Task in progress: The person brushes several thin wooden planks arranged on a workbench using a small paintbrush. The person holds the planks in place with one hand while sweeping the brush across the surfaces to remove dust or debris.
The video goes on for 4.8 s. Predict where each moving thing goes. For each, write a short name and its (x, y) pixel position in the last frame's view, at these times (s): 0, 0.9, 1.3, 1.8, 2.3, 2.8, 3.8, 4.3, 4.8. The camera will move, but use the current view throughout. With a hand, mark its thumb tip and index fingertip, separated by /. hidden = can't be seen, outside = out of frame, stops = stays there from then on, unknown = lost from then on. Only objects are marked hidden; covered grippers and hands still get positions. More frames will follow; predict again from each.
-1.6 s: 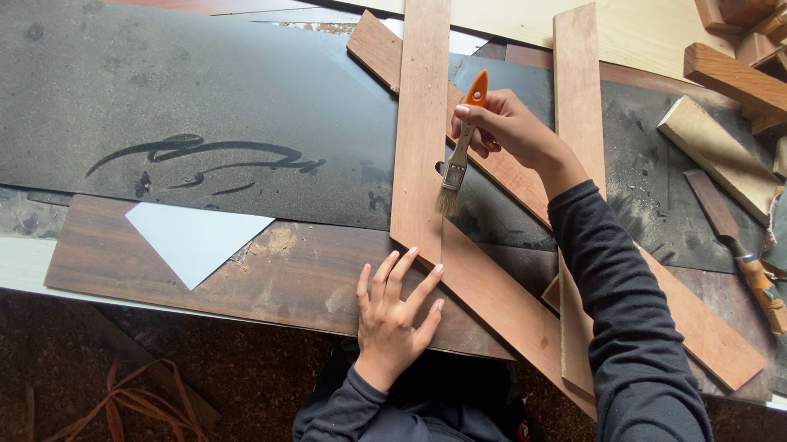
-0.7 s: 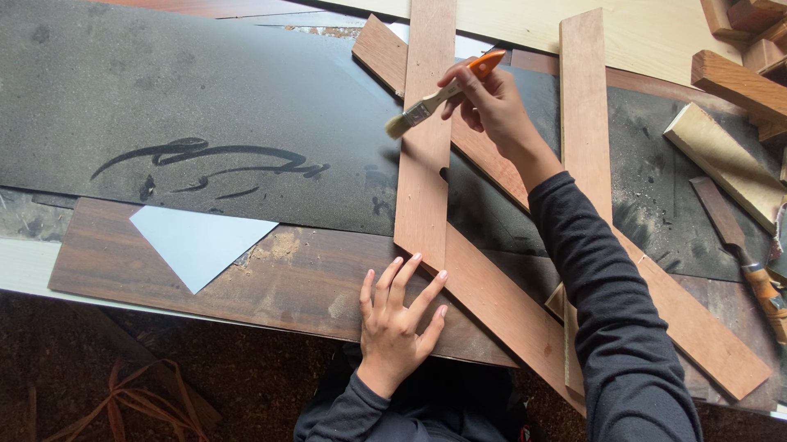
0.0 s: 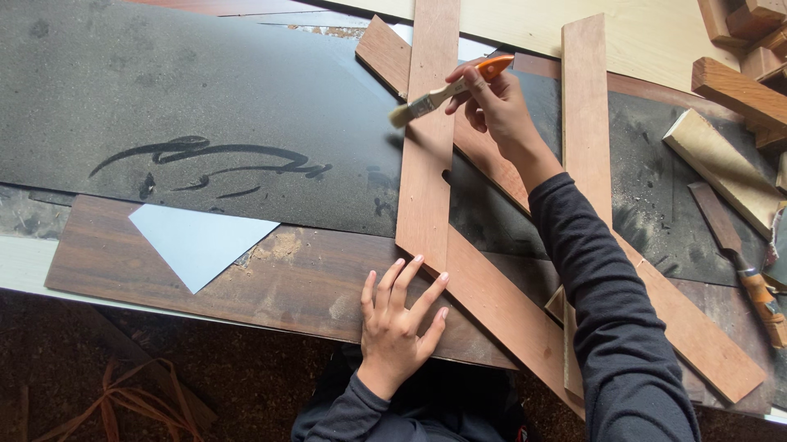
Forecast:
small paintbrush with orange-tipped wooden handle: (450, 91) (469, 95) (459, 118) (471, 98) (474, 65) (473, 117) (495, 54) (473, 80) (515, 28)
right hand: (471, 74)/(453, 85) (485, 64)/(469, 86) (464, 85)/(457, 108) (490, 66)/(473, 88) (497, 53)/(479, 61) (481, 82)/(474, 105) (516, 32)/(500, 48) (494, 43)/(479, 67) (539, 9)/(520, 24)

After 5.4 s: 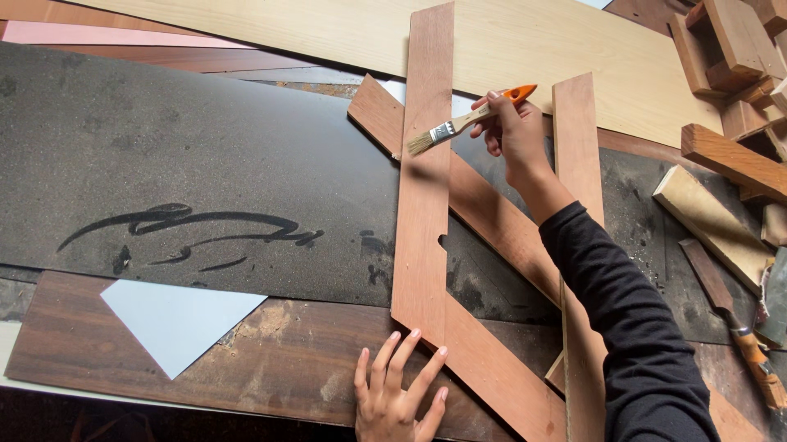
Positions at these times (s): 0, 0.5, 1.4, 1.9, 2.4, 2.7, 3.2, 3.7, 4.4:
small paintbrush with orange-tipped wooden handle: (471, 119) (467, 112) (511, 78) (479, 148) (474, 183) (464, 197) (462, 158) (472, 113) (462, 117)
left hand: (442, 392)/(442, 352) (444, 390)/(442, 356) (448, 389)/(443, 357) (447, 393)/(444, 356) (436, 346)/(427, 294) (444, 336)/(434, 278) stops
right hand: (494, 92)/(478, 110) (489, 89)/(474, 104) (536, 63)/(521, 74) (504, 124)/(489, 139) (499, 158)/(485, 172) (486, 169)/(473, 182) (485, 135)/(469, 147) (497, 92)/(481, 102) (483, 95)/(469, 108)

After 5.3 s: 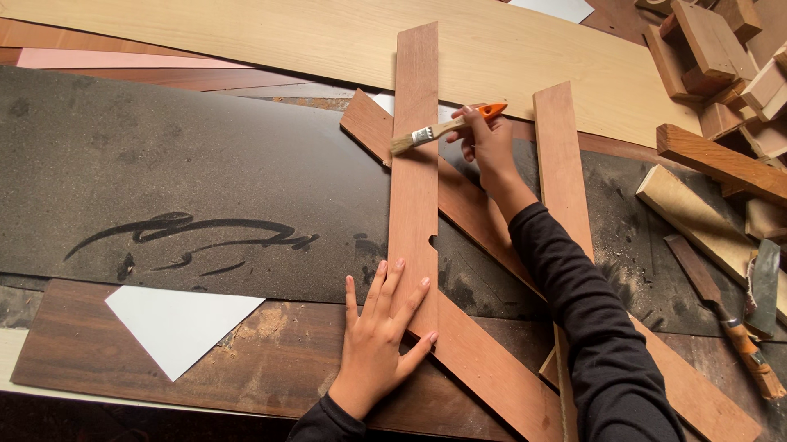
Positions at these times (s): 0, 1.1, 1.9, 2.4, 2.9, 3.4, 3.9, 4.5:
small paintbrush with orange-tipped wooden handle: (448, 126) (490, 108) (467, 145) (466, 147) (463, 133) (494, 106) (456, 111) (495, 91)
right hand: (473, 106)/(460, 118) (511, 95)/(497, 104) (492, 131)/(476, 140) (492, 133)/(476, 141) (486, 117)/(472, 126) (516, 95)/(500, 103) (476, 90)/(463, 101) (517, 79)/(502, 88)

